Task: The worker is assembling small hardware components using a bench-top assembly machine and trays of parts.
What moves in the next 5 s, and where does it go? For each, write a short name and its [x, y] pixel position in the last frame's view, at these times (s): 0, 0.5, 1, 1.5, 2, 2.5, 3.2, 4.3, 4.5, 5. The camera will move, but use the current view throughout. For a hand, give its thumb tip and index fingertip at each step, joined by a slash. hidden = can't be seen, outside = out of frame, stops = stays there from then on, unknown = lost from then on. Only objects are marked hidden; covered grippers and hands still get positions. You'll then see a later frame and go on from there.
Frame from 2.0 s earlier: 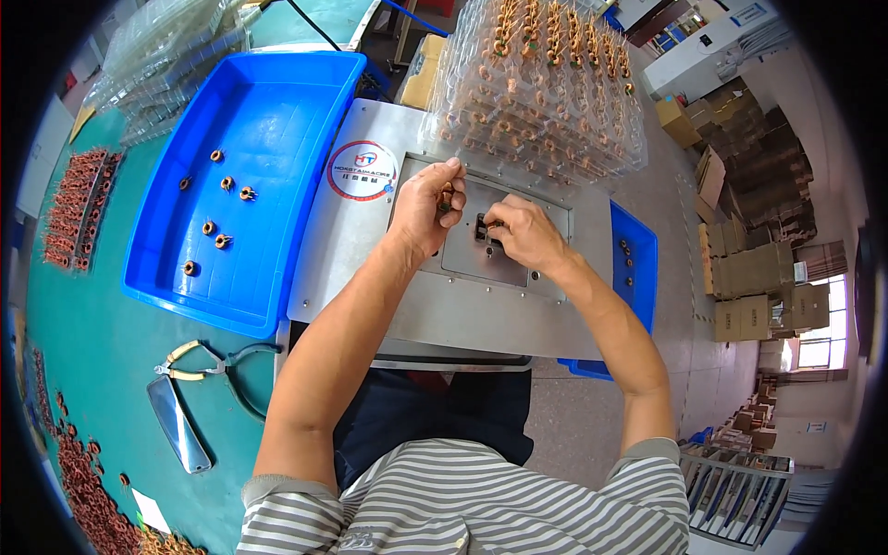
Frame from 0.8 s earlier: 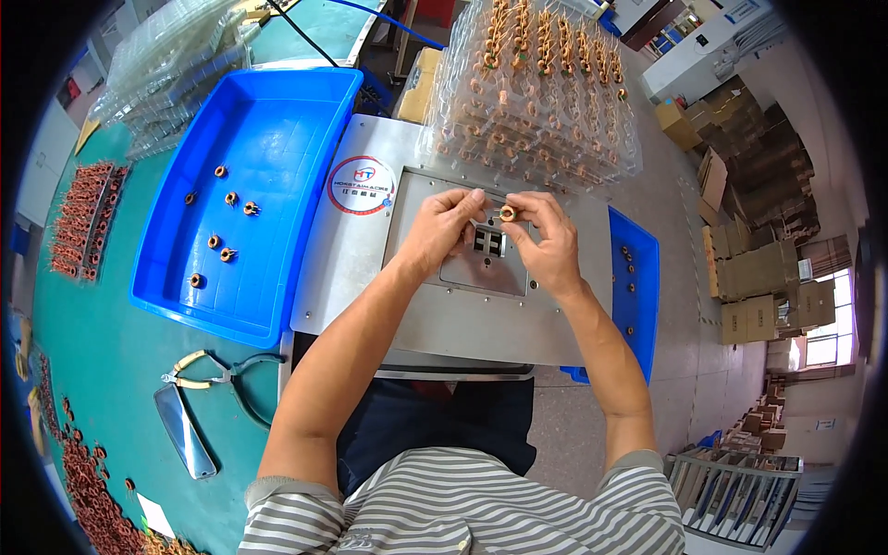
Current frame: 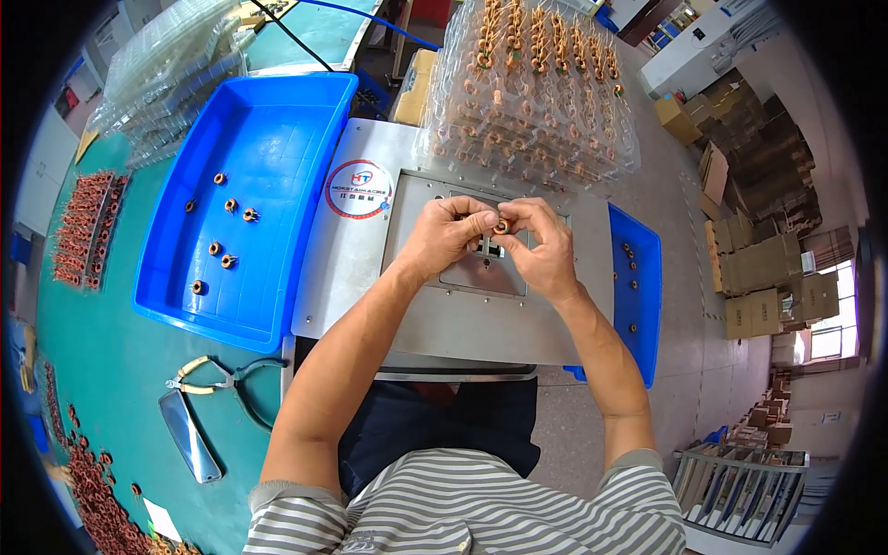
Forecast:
copper-wound ring coil: [501, 225] [504, 221] [503, 224] [500, 224] [528, 245] [560, 270] [560, 270] hidden hidden hidden
small bunch of copper ring coils: hidden hidden hidden hidden hidden [486, 204] [461, 191] [454, 203] [453, 207] [452, 212]
copper ring coil with green core: hidden hidden hidden hidden hidden [556, 65] [539, 196] [486, 237] [486, 240] hidden
left hand: [496, 214]/[498, 220] [495, 211]/[498, 215] [496, 224]/[498, 221] [491, 222]/[490, 217] [494, 228]/[490, 226] [489, 182]/[491, 191] [455, 166]/[464, 172] [455, 173]/[462, 182] stops
right hand: [497, 236]/[504, 209] [497, 229]/[505, 212] [501, 232]/[507, 218] [495, 230]/[500, 219] [495, 231]/[499, 222] [558, 64]/[564, 65] [551, 196]/[550, 178] [493, 240]/[488, 233] [492, 243]/[487, 235] [484, 244]/[487, 236]

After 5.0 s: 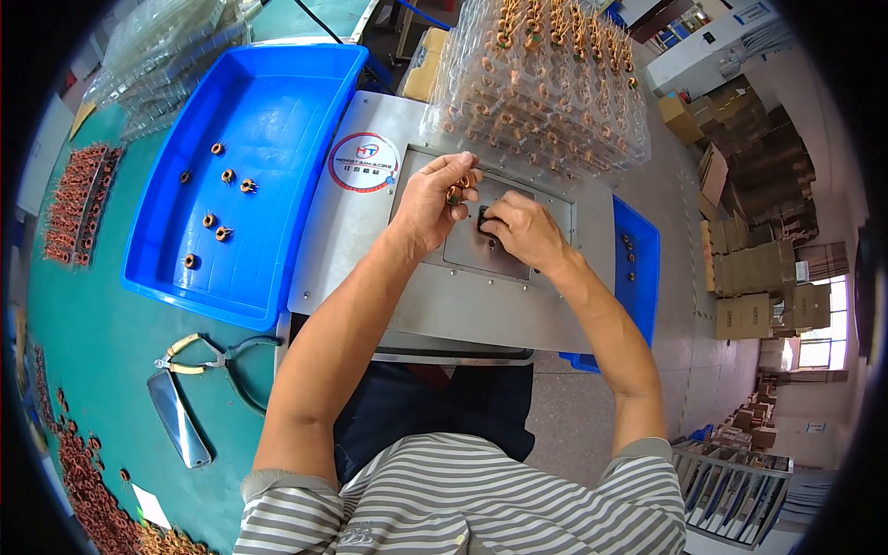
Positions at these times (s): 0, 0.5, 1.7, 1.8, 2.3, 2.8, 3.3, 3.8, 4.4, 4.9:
left hand: [465, 153]/[475, 161] [463, 155]/[472, 163] [509, 200]/[502, 209] [510, 200]/[502, 209] [514, 204]/[504, 212] [516, 206]/[506, 215] [512, 197]/[507, 210] [504, 220]/[500, 223] [502, 226]/[495, 226] [505, 229]/[498, 227]
right hand: [487, 225]/[490, 218] [488, 226]/[488, 219] [506, 211]/[516, 186] [507, 210]/[519, 185] [513, 216]/[525, 192] [510, 217]/[523, 200] [510, 210]/[523, 192] [509, 221]/[511, 206] [510, 228]/[506, 213] [515, 230]/[511, 217]

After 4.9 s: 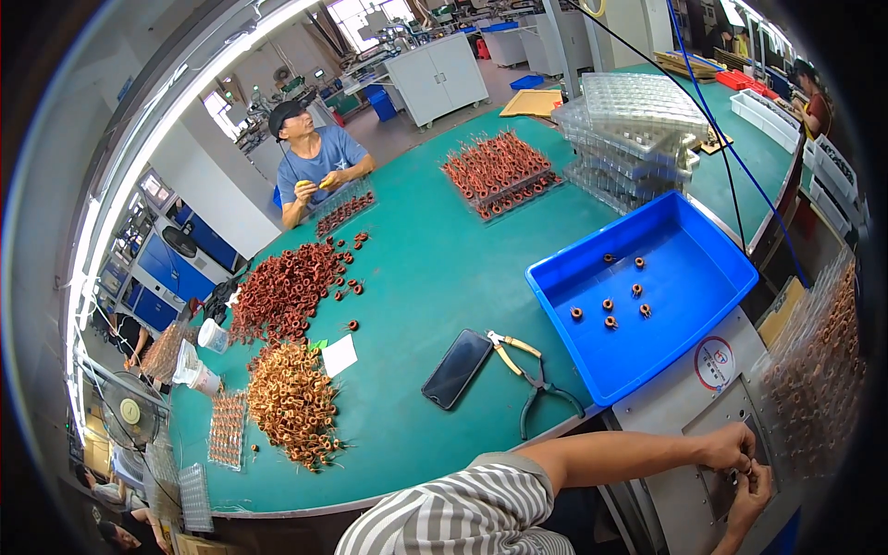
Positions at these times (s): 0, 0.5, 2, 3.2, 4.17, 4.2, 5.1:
small bunch of copper ring coils: hidden hidden hidden [732, 436] hidden hidden [725, 407]
copper ring coil with green core: hidden hidden hidden [753, 445] [750, 444] [750, 445] [791, 483]
left hand: [743, 467]/[741, 463] [751, 459]/[747, 456] [750, 466]/[753, 451] [746, 455]/[752, 441] [749, 438]/[743, 438] [748, 437]/[743, 438] [752, 391]/[761, 389]
right hand: [744, 476]/[751, 464] [753, 464]/[758, 457] [764, 459]/[765, 449] [750, 448]/[754, 445] [746, 451]/[753, 443] [745, 451]/[752, 444] [788, 486]/[793, 477]

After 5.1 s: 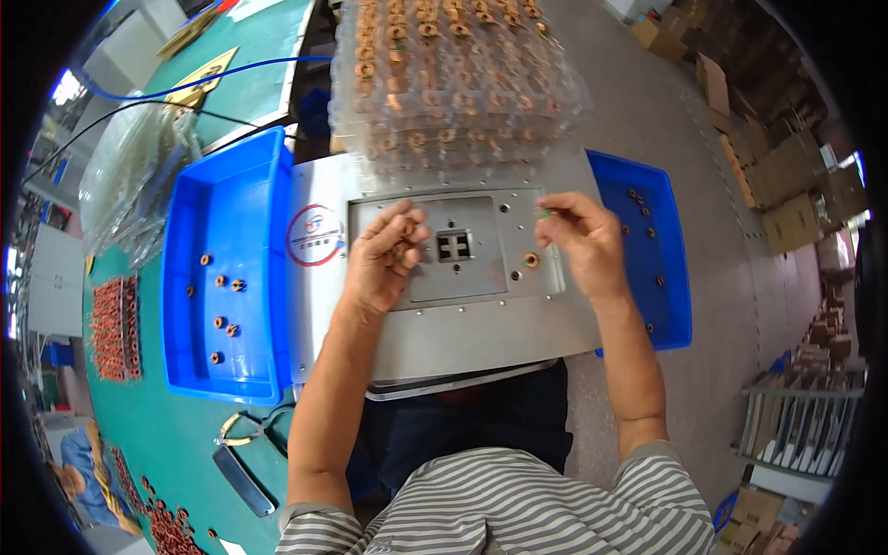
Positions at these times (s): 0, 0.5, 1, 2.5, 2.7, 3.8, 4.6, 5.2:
copper-wound ring coil: [530, 259] [530, 259] [544, 270] [194, 237] stops
small bunch of copper ring coils: [404, 247] [434, 255] hidden [243, 371] stops
copper-wound ring coil: [205, 259] [205, 259] [205, 259] [236, 246] [229, 253] [245, 261] [237, 245] [231, 234]
left hand: [395, 221]/[405, 204] [430, 235]/[442, 222] [348, 268]/[359, 262] [283, 374]/[275, 367] [283, 375]/[275, 369] [274, 375]/[266, 369] [267, 378]/[261, 373] [251, 381]/[250, 385]
right hand: [545, 220]/[542, 208] [652, 272]/[654, 262] [552, 295]/[548, 277] [231, 252]/[233, 237] [226, 261]/[231, 243] [216, 271]/[215, 253] [184, 288]/[190, 296] [189, 261]/[189, 289]

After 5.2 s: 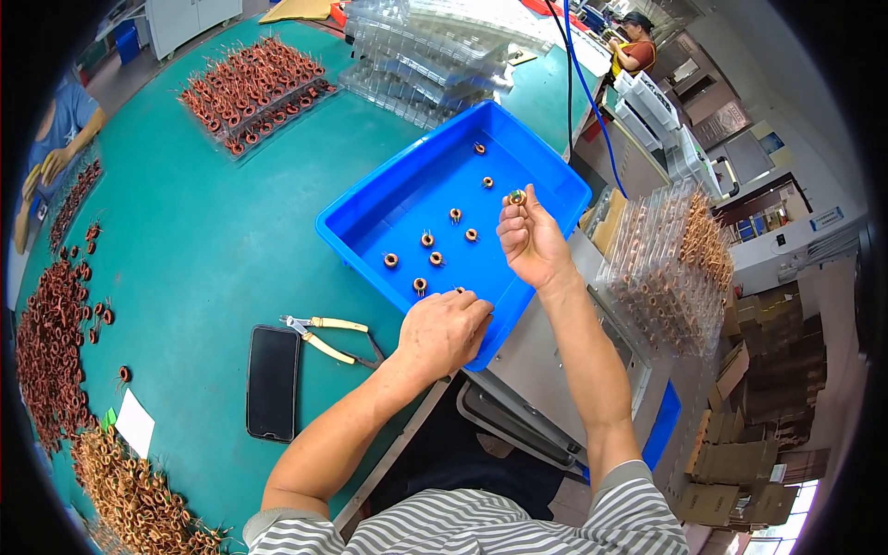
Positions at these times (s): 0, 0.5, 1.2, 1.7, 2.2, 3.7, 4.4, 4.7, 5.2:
copper ring coil with green core: [516, 198] [512, 201] [488, 196] stops
copper-wound ring coil: [470, 234] [470, 234] [470, 234] [457, 228] [468, 207] [471, 230] stops
copper-wound ring coil: [436, 258] [436, 258] [436, 258] [436, 258] [436, 258] hidden [470, 261] [471, 272] [473, 262]
left hand: [488, 318]/[480, 319] [483, 317]/[479, 313] [477, 314]/[470, 313] [472, 314]/[470, 306] [471, 313]/[469, 305] [467, 309]/[460, 310] [456, 274]/[457, 251] [460, 280]/[460, 262] [443, 259]/[438, 236]
right hand: [533, 185]/[511, 197] [531, 184]/[508, 205] [450, 216]/[448, 204] [457, 231]/[457, 211] [471, 202]/[465, 198] [408, 235]/[406, 218] [471, 267]/[467, 253] [474, 279]/[469, 261] [477, 264]/[473, 248]

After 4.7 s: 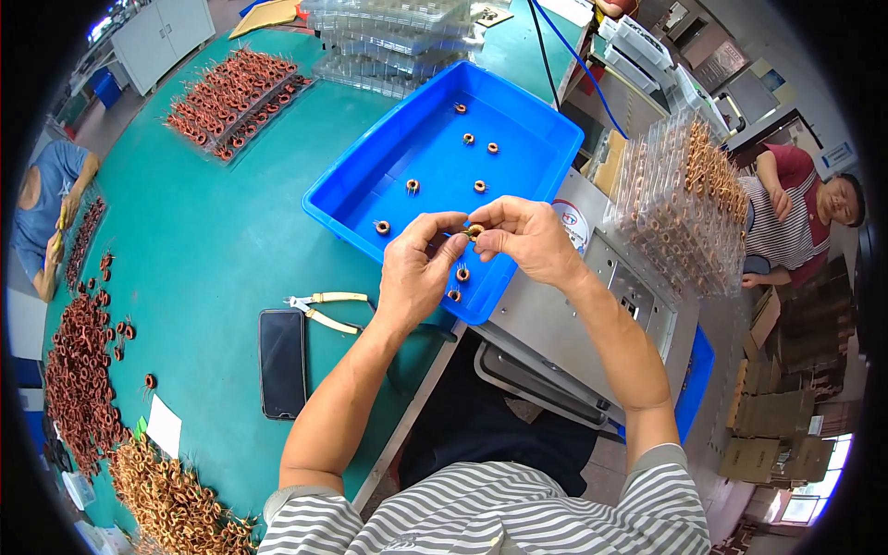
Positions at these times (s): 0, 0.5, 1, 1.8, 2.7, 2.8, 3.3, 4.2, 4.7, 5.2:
copper ring coil with long leads: hidden hidden hidden hidden hidden hidden hidden [710, 254] [722, 270] [701, 281]
left hand: [464, 239]/[461, 221] [442, 220]/[435, 198] [442, 257]/[448, 269] [542, 446]/[550, 418] [515, 435]/[526, 411] [521, 438]/[534, 413] [506, 433]/[510, 406] [669, 320]/[666, 315] [721, 265]/[716, 252] [700, 290]/[705, 274]
right hand: [477, 236]/[470, 219] [477, 220]/[472, 205] [497, 422]/[493, 413] [498, 426]/[496, 412] [477, 416]/[478, 397] [480, 417]/[479, 399] [469, 414]/[465, 392] [711, 270]/[714, 256] [734, 275]/[733, 269] [710, 310]/[732, 290]

